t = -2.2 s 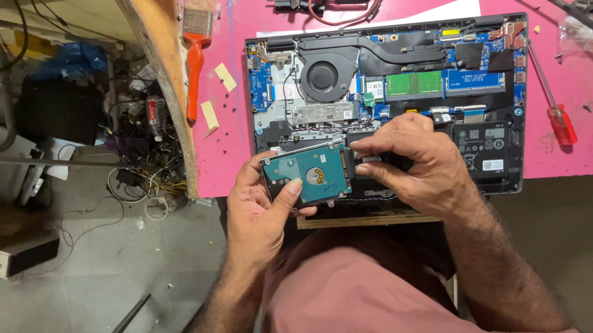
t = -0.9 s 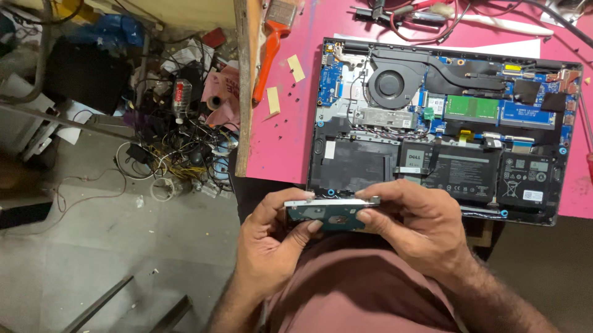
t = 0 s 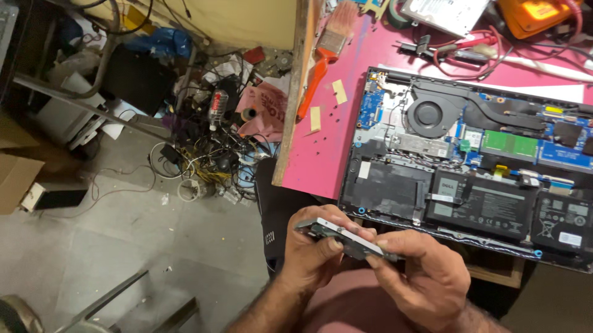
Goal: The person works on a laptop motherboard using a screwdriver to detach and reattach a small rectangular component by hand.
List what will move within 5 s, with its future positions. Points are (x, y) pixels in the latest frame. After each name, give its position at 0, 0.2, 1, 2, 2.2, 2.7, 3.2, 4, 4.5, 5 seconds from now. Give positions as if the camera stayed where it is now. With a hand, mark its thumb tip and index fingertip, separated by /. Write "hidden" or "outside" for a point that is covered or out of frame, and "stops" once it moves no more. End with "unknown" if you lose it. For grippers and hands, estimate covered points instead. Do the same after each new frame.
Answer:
teal laptop hard drive in metal bracket: (347, 240) (341, 249) (328, 260) (296, 235) (296, 240) (303, 250) (323, 256) (327, 257) stops
tiny black screw: hidden hidden hidden hidden hidden (353, 142) (327, 236) (351, 242) (339, 242) (343, 239)
left hand: (337, 243)/(340, 225) (325, 251)/(330, 234) (345, 273)/(341, 259) (303, 235)/(305, 219) (303, 239)/(305, 221) (299, 244)/(309, 225) (318, 251)/(333, 236) (326, 254)/(343, 237) stops
right hand: (375, 262)/(384, 243) (363, 270)/(377, 256) (340, 269)/(342, 247) (346, 118)/(349, 112) (344, 116)/(350, 110) (363, 148)/(365, 141) (335, 242)/(335, 230) (364, 250)/(358, 243) (348, 252)/(346, 234) (355, 249)/(350, 241)

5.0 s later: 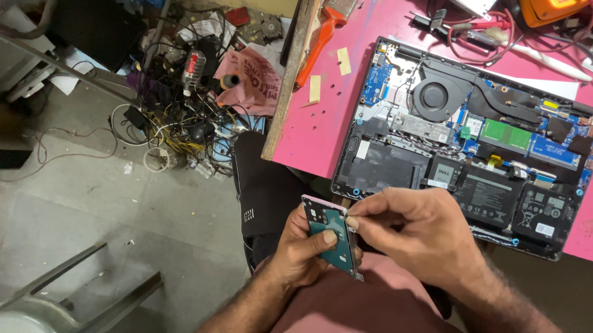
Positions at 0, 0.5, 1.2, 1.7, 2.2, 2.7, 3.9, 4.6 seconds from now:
teal laptop hard drive in metal bracket: (329, 236) (342, 236) (479, 193) (474, 172) (464, 168) (467, 176) (433, 182) (441, 175)
left hand: (332, 234)/(341, 216) (348, 239)/(357, 221) (486, 188)/(495, 167) (474, 162)/(487, 149) (459, 158)/(477, 143) (465, 165)/(478, 155) (423, 161)/(444, 151) (430, 160)/(446, 157)
right hand: (360, 226)/(355, 217) (373, 223)/(366, 221) (526, 168)/(508, 163) (517, 137)/(505, 134) (512, 131)/(496, 130) (500, 138)/(492, 144) outside unknown

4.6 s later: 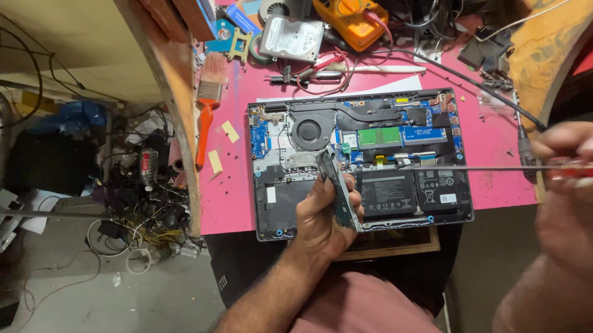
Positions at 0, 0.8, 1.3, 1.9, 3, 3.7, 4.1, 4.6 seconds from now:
teal laptop hard drive in metal bracket: (337, 191) (339, 188) (342, 188) (343, 183) stops
red-handled screwdriver: hidden (368, 141) (363, 138) (286, 159) (268, 156) (294, 146) (278, 150) (263, 160)
tiny black screw: hidden (328, 154) (328, 154) (321, 156) (324, 152) (337, 146) (332, 149) (332, 150)
left hand: (325, 182)/(334, 175) (327, 181)/(337, 173) (330, 180)/(339, 173) (335, 174)/(344, 167) (335, 172)/(344, 163) (338, 171)/(349, 163) stops

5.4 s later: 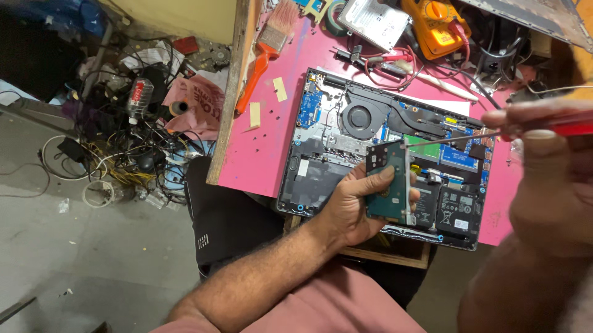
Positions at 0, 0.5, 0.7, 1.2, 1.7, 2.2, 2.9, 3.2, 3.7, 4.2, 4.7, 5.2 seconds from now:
teal laptop hard drive in metal bracket: (387, 181) (393, 188) (394, 186) (409, 218) (402, 206) (380, 207) (377, 205) (370, 207) (370, 202) (364, 186) (357, 185) (351, 185)
red-handled screwdriver: (508, 132) (520, 138) (522, 142) (545, 202) (471, 241) (432, 255) (422, 248) (416, 242) (434, 249) (405, 215) (399, 214) (395, 209)
tiny black screw: (406, 146) (416, 154) (418, 153) hidden hidden hidden hidden hidden hidden hidden hidden hidden
left hand: (388, 169)/(399, 167) (394, 174)/(407, 170) (395, 175)/(408, 172) (416, 227)/(423, 210) (367, 207)/(364, 185) (358, 194)/(361, 183) (374, 206)/(374, 192) (369, 217)/(379, 190) (356, 209)/(366, 191) (350, 196)/(360, 178) (348, 189)/(354, 176) (347, 189)/(345, 172)
right hand: (551, 131)/(530, 128) (566, 140)/(540, 127) (576, 158)/(545, 135) (497, 207)/(499, 172) (429, 224)/(444, 211) (397, 229)/(413, 219) (387, 212)/(398, 198) (383, 214)/(391, 199) (391, 219)/(398, 198) (379, 199)/(381, 183) (368, 197)/(376, 179) (363, 193)/(366, 172)

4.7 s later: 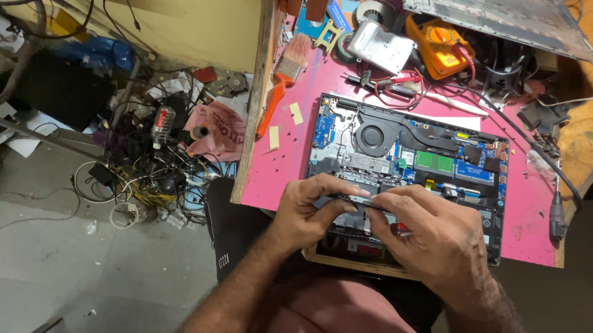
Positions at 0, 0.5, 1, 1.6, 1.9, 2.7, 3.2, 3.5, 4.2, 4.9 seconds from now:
teal laptop hard drive in metal bracket: (359, 202) (354, 202) (347, 203) (352, 206) (352, 204) (367, 225) (366, 226) (366, 217) (378, 217) (378, 214)
red-handled screwdriver: (400, 228) (396, 224) (389, 236) (393, 229) (393, 226) (308, 114) (299, 122) (414, 192) (422, 247) (425, 257)
left hand: (352, 205)/(357, 193) (351, 206)/(349, 190) (347, 203)/(349, 195) (347, 205)/(353, 197) (347, 204)/(353, 196) (348, 215)/(358, 206) (349, 215)/(356, 208) (348, 212)/(354, 201) (369, 213)/(378, 203) (372, 215)/(380, 202)
right hand: (370, 214)/(377, 196) (365, 209)/(367, 190) (362, 215)/(356, 196) (363, 219)/(360, 201) (363, 217)/(359, 201) (303, 118)/(298, 111) (300, 120)/(296, 115) (369, 178)/(372, 163) (392, 220)/(395, 206) (392, 215)/(393, 205)

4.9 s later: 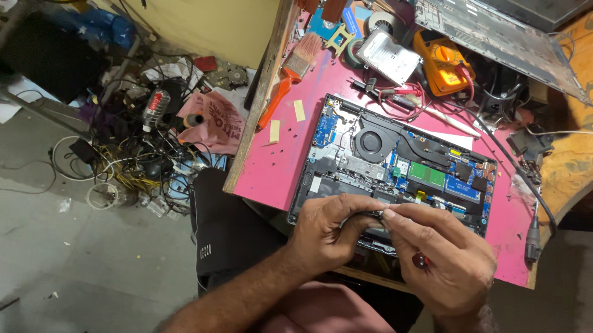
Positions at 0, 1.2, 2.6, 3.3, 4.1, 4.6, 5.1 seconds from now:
teal laptop hard drive in metal bracket: (376, 216) (386, 226) (390, 233) (385, 233) (384, 234) (389, 238) (392, 245)
red-handled screwdriver: (421, 261) (510, 275) (471, 232) (473, 231) (466, 235) (464, 242) (471, 258)
tiny black screw: (382, 214) (373, 218) (372, 223) (374, 223) (372, 223) (375, 226) (376, 235)
left hand: (368, 218)/(379, 205) (369, 218)/(373, 209) (367, 222)/(373, 214) (366, 223)/(374, 215) (361, 221)/(375, 214) (366, 228)/(378, 220) (366, 232)/(377, 227)
right hand: (390, 219)/(393, 208) (506, 278)/(505, 230) (481, 238)/(541, 202) (508, 242)/(511, 219) (507, 243)/(501, 226) (507, 249)/(508, 219) (523, 272)/(509, 243)

